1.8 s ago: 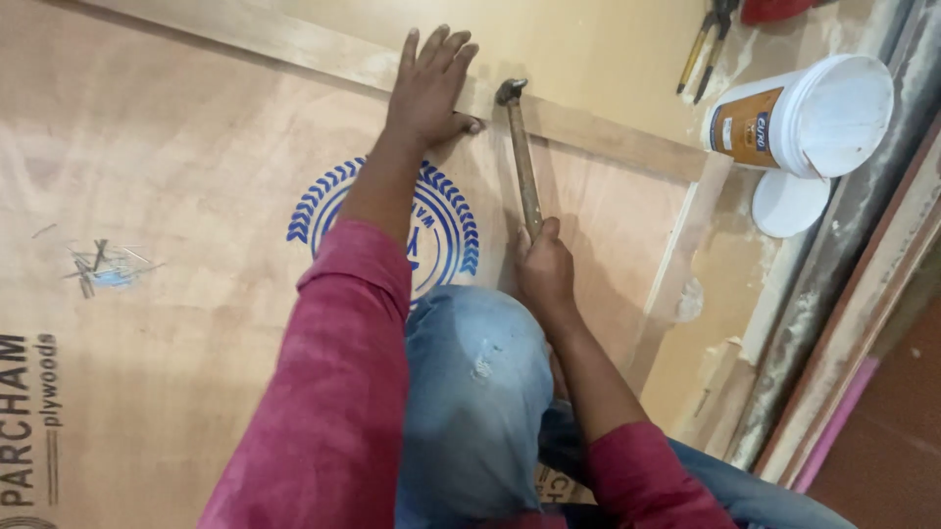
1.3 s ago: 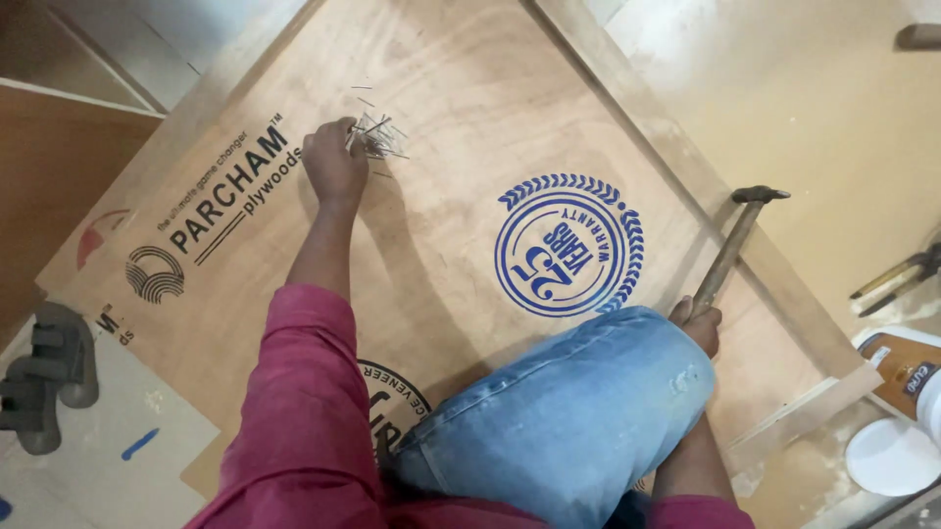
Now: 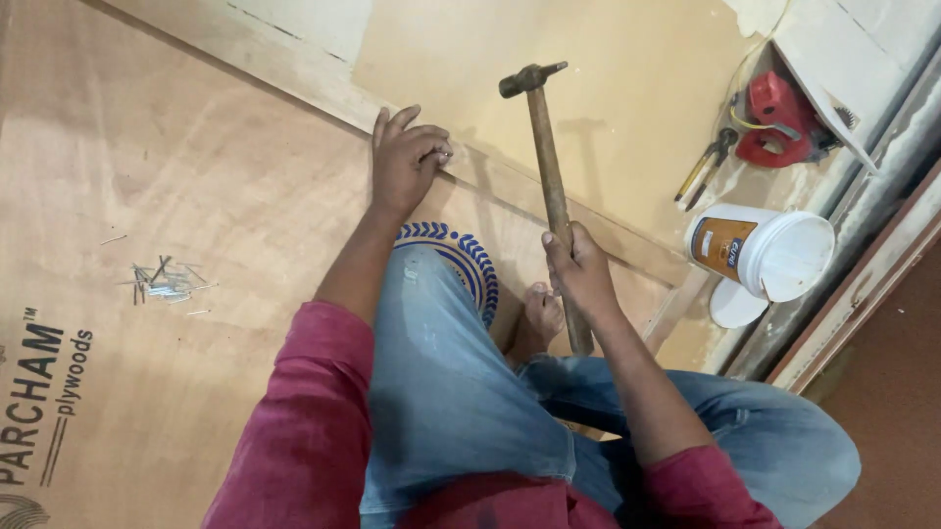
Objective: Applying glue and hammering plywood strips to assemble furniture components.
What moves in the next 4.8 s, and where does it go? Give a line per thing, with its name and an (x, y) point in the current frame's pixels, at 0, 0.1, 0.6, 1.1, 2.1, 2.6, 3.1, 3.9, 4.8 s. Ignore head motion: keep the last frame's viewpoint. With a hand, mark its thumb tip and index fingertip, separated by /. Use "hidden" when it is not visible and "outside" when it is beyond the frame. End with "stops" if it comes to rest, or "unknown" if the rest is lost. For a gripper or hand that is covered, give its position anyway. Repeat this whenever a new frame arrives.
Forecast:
wooden-handled hammer: (550, 176) (534, 194) (503, 197) (507, 198) (523, 196) (492, 197) (516, 180) (510, 185) (493, 201)
left hand: (440, 154)/(446, 151) (447, 150)/(450, 149) (444, 153)/(446, 151) (439, 149)/(445, 150) (423, 166)/(414, 111) (425, 164)/(414, 109) (422, 165)/(412, 109) (421, 167)/(411, 113) (313, 158)/(291, 122)
right hand: (549, 236)/(556, 249) (537, 253)/(546, 261) (521, 266)/(537, 259) (521, 263)/(541, 250) (538, 263)/(556, 265) (519, 254)/(540, 241) (524, 252)/(546, 244) (522, 248)/(542, 244) (511, 249)/(531, 238)

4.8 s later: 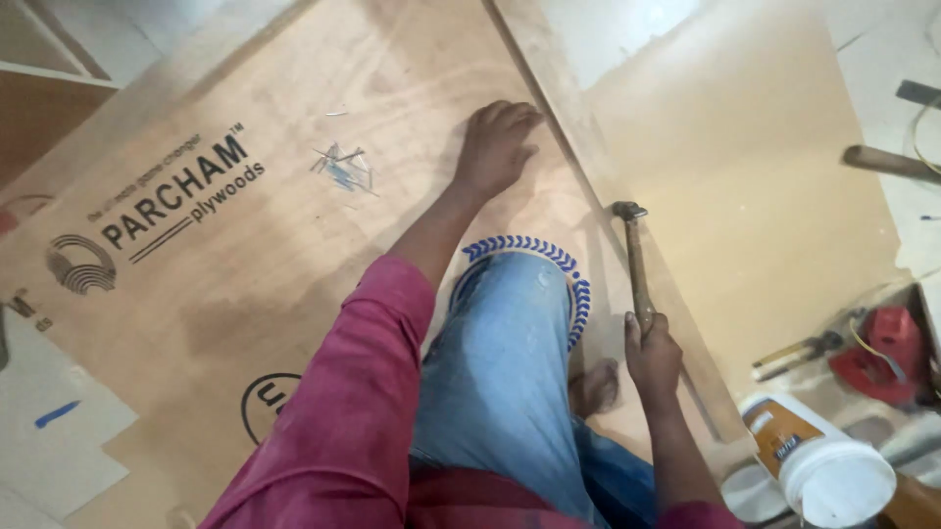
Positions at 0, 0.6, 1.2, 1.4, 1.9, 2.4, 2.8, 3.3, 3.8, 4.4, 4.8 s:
wooden-handled hammer: (637, 267) (606, 244) (613, 246) (631, 231) (676, 220) (628, 177) (610, 145) (625, 143) (632, 195) (647, 155) (665, 172)
single thin nail: hidden hidden (418, 150) (516, 103) (570, 91) (563, 95) stops
left hand: (536, 149)/(544, 114) (364, 185)/(370, 183) (417, 158)/(413, 148) (516, 111)/(519, 90) (569, 79)/(575, 81) (565, 85)/(570, 92) (568, 86)/(567, 94) (565, 89)/(567, 96) (536, 105)/(566, 49) (545, 103)/(567, 54) (543, 107)/(568, 52)
right hand: (629, 315)/(648, 317) (601, 292)/(616, 302) (602, 288)/(609, 300) (619, 271)/(617, 276) (659, 260)/(657, 278) (623, 225)/(623, 227) (618, 201)/(637, 206) (616, 210)/(634, 211) (629, 243)/(641, 256) (622, 213)/(638, 212) (627, 221)/(639, 221)

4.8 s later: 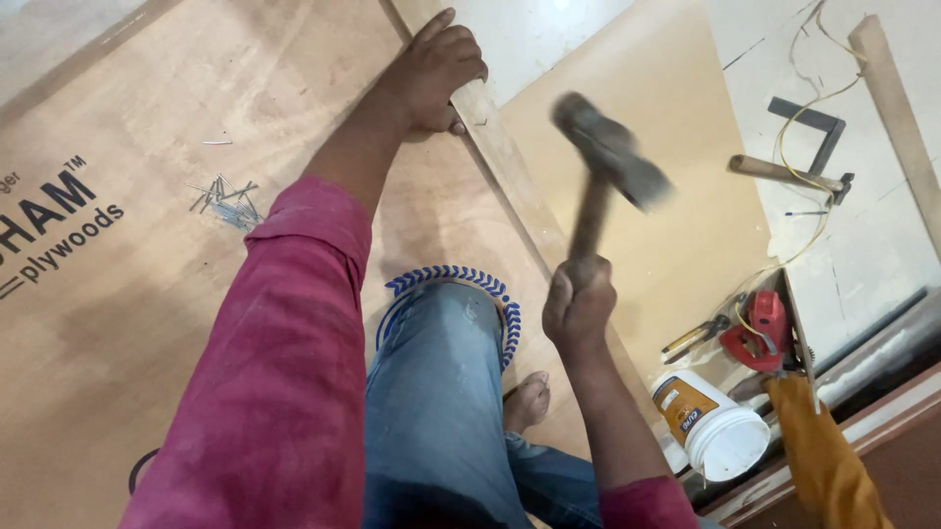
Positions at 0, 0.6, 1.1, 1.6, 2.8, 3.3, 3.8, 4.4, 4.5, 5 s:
wooden-handled hammer: (593, 213) (542, 166) (621, 226) (514, 196) (519, 218) (535, 221) (553, 198) outside outside outside
left hand: (462, 130)/(484, 72) (458, 133)/(481, 75) (459, 124)/(480, 67) (459, 128)/(477, 64) (254, 189)/(252, 194) outside outside outside outside outside
right hand: (558, 265)/(570, 262) (543, 244)/(563, 242) (547, 272)/(551, 268) (515, 260)/(534, 257) (514, 272)/(532, 268) (528, 264)/(531, 270) (545, 245)/(540, 244) (472, 68)/outside (463, 35)/outside (453, 41)/outside

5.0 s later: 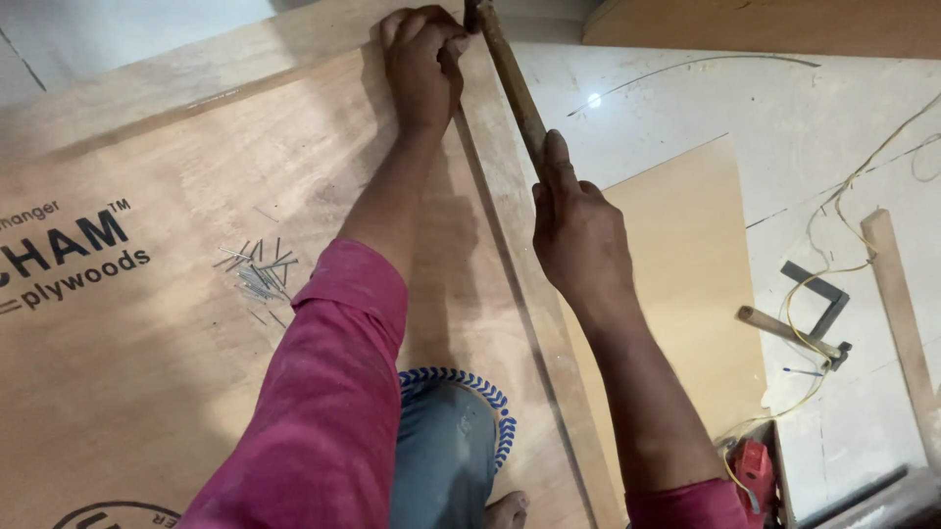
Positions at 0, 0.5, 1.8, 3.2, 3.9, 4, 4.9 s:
wooden-handled hammer: (526, 115) (587, 208) (564, 144) (529, 110) (537, 121) (553, 98) (565, 380)
single thin nail: (462, 41) (487, 48) (475, 43) hidden hidden hidden hidden
left hand: (455, 35)/(459, 41) (468, 40)/(454, 0) (487, 209)/(511, 125) (489, 219)/(516, 126) (492, 223)/(511, 134) (489, 217)/(509, 127) (460, 259)/(456, 208)
right hand: (541, 193)/(555, 135) (569, 252)/(593, 222) (575, 157)/(558, 132) (553, 206)/(568, 142) (552, 204)/(569, 151) (562, 196)/(587, 142) (551, 445)/(583, 413)

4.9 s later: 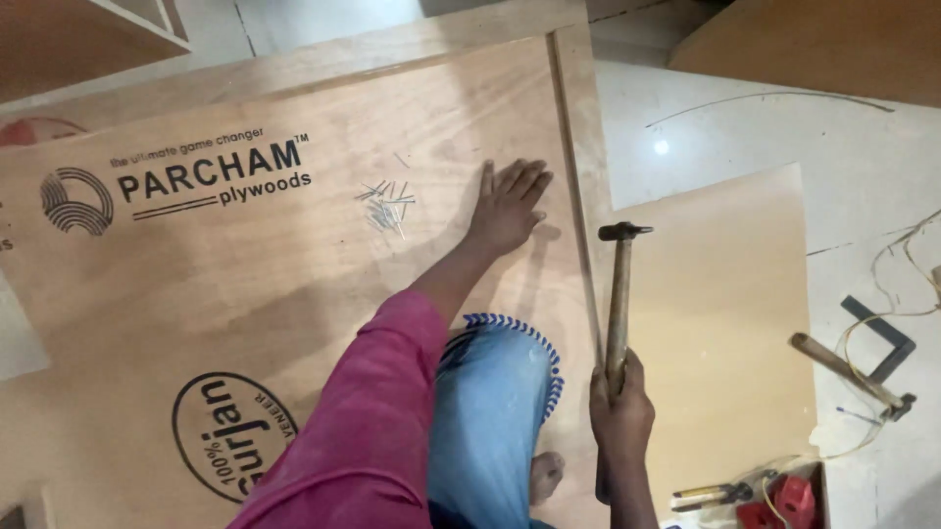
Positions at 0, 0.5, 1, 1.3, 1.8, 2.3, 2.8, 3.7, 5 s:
wooden-handled hammer: (617, 323) (560, 366) (557, 371) (560, 370) (584, 352) (633, 232) (633, 187) (656, 171) (596, 199)
single thin nail: hidden hidden hidden (492, 182) (596, 139) (578, 140) (575, 140) (577, 138) hidden
left hand: (541, 217)/(546, 173) (361, 189)/(366, 182) (397, 192)/(389, 191) (485, 186)/(487, 175) (592, 138)/(595, 133) (578, 136)/(583, 136) (573, 135)/(576, 135) (540, 150)/(542, 134) (539, 149)/(544, 133)
right hand: (598, 375)/(629, 355) (545, 418)/(568, 398) (543, 429)/(562, 408) (545, 428)/(562, 406) (566, 391)/(586, 372) (618, 295)/(649, 260) (617, 249)/(648, 203) (642, 234)/(693, 199) (592, 273)/(617, 234)

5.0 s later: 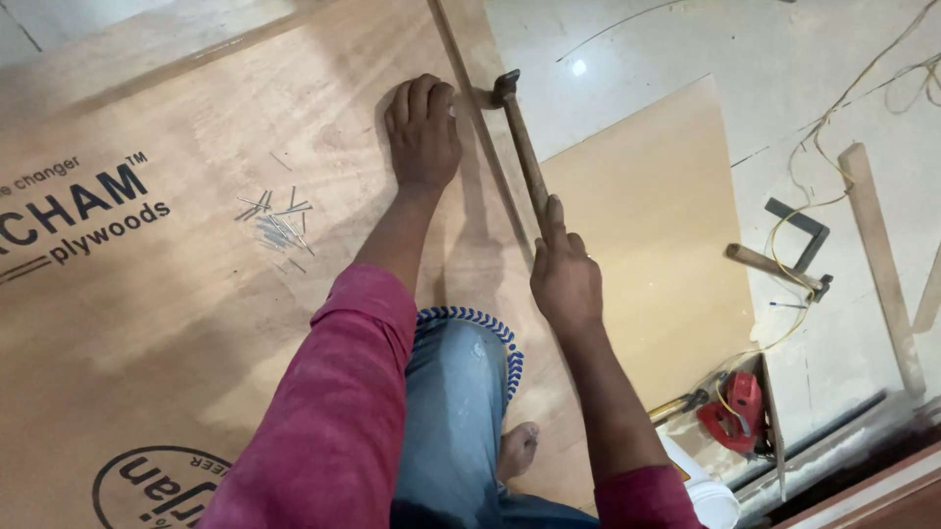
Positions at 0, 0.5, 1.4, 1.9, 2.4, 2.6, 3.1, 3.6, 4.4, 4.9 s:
wooden-handled hammer: (528, 162) (546, 152) (670, 479) outside outside outside outside (541, 480) (530, 496) (530, 496)
bunch of small nails: (278, 222) (278, 222) (278, 222) (302, 235) (335, 305) (344, 319) (356, 295) (403, 352) (445, 369) (423, 372)
left hand: (450, 111)/(451, 90) (448, 107)/(449, 87) (400, 325)/(400, 282) (356, 265)/(281, 202) (378, 328)/(384, 285) (388, 352)/(393, 306) (395, 320)/(369, 269) (422, 370)/(426, 332) (454, 401)/(462, 352) (409, 388)/(414, 364)
right hand: (540, 247)/(558, 197) (537, 245)/(560, 205) outside unknown

